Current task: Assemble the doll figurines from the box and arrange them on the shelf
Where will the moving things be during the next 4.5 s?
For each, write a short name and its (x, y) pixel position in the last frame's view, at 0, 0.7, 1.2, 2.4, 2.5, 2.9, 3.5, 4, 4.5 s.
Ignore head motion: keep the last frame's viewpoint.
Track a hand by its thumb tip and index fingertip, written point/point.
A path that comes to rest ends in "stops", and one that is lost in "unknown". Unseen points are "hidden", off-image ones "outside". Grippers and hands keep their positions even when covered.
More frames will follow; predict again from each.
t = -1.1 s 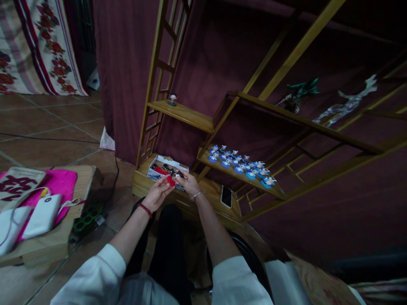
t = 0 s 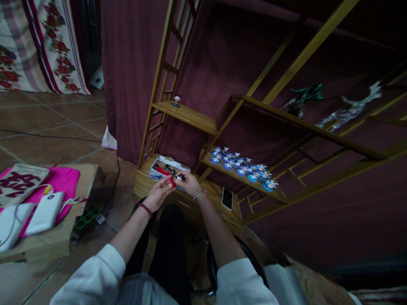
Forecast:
right hand: (176, 182)/(177, 175) (177, 183)/(176, 177) (176, 184)/(175, 180) (173, 181)/(170, 174) (173, 181)/(170, 174) (173, 183)/(170, 179) stops

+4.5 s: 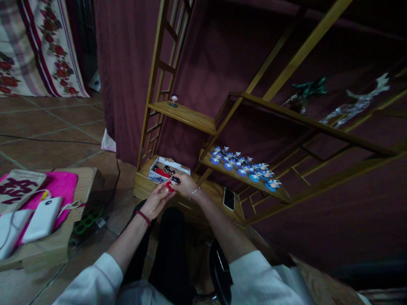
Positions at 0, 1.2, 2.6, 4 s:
black-haired doll figurine with frowning face: (175, 180) (175, 166) (184, 121) (191, 105)
round red figurine base: (170, 187) (171, 172) (182, 127) (188, 111)
left hand: (170, 189)/(170, 181) (171, 175)/(171, 169) (179, 129)/(177, 127) (184, 114)/(186, 114)
right hand: (173, 186)/(170, 183) (172, 176)/(172, 169) (178, 132)/(181, 126) (186, 112)/(190, 107)

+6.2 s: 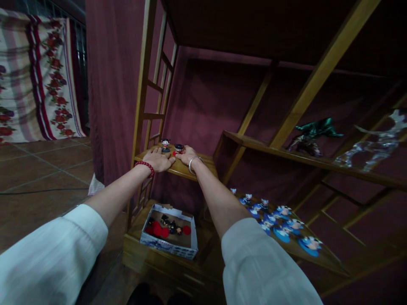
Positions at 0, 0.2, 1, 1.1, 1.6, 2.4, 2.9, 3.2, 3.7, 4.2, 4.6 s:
left hand: (176, 159)/(171, 154) (175, 159)/(172, 154) (175, 160)/(172, 157) (175, 159)/(171, 156) (167, 163)/(168, 161) unknown
right hand: (174, 154)/(178, 150) (174, 155)/(179, 151) (175, 155)/(179, 150) (176, 156)/(180, 150) (182, 161)/(183, 156) (190, 178)/(184, 170) (182, 167)/(177, 161) (182, 158)/(178, 153) (182, 150)/(184, 141) (177, 150)/(179, 142) (177, 148)/(178, 145)

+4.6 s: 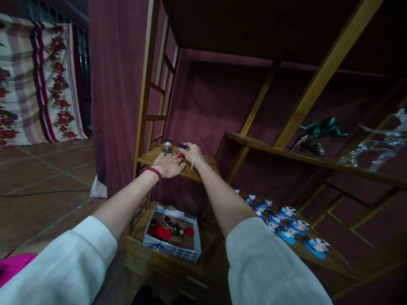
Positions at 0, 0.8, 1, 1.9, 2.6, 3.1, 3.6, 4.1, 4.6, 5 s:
right hand: (180, 150)/(181, 146) (182, 154)/(187, 146) (186, 156)/(189, 149) (177, 209)/(168, 206) (178, 234)/(174, 231) (175, 229)/(171, 223) unknown

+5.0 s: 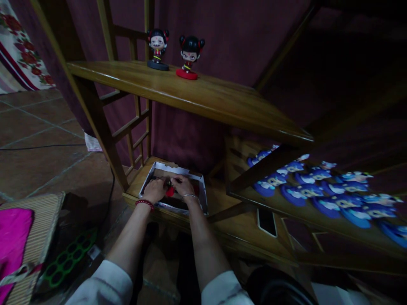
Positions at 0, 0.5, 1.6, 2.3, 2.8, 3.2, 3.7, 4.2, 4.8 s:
black-haired doll figurine with pale face: (172, 182) (175, 183) (180, 183) (182, 184) (184, 184) (184, 184) (184, 183) (186, 181) (189, 179)
round red figurine base: hidden hidden (167, 188) (167, 188) (167, 188) (165, 186) (169, 185) (176, 180) (181, 181)
left hand: (166, 187)/(168, 181) (171, 185)/(177, 185) (159, 185)/(164, 182) (165, 192)/(164, 184) (165, 189)/(165, 187) (162, 185)/(164, 181) (164, 182)/(166, 181) (175, 181)/(176, 178) (181, 183)/(179, 175)
right hand: (172, 179)/(172, 178) (177, 179)/(175, 185) (181, 180)/(179, 178) (184, 182)/(183, 178) (184, 181)/(182, 179) (182, 182)/(182, 179) (183, 181)/(182, 178) (185, 178)/(184, 175) (189, 176)/(187, 171)

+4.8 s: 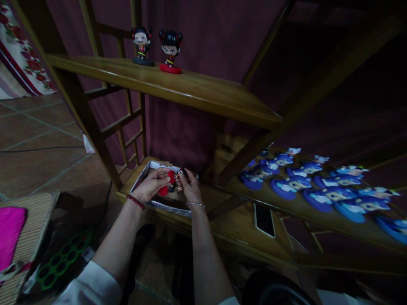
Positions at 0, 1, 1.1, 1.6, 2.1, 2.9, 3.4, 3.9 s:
black-haired doll figurine with pale face: (181, 176) (185, 175) (186, 177) (187, 174) (185, 172) (170, 184) (163, 213) (175, 250)
round red figurine base: (171, 176) (175, 179) (177, 179) (178, 177) (176, 174) (145, 204) hidden hidden
left hand: (172, 179)/(171, 172) (179, 179)/(180, 176) (180, 179)/(180, 176) (176, 178)/(179, 172) (174, 176)/(176, 170) (150, 197)/(155, 183) (115, 261)/(132, 216) outside/(141, 239)
right hand: (180, 172)/(180, 169) (182, 177)/(186, 170) (183, 178)/(187, 170) (184, 177)/(187, 167) (182, 174)/(186, 165) (163, 196)/(169, 172) (148, 242)/(162, 185) (158, 301)/(172, 207)

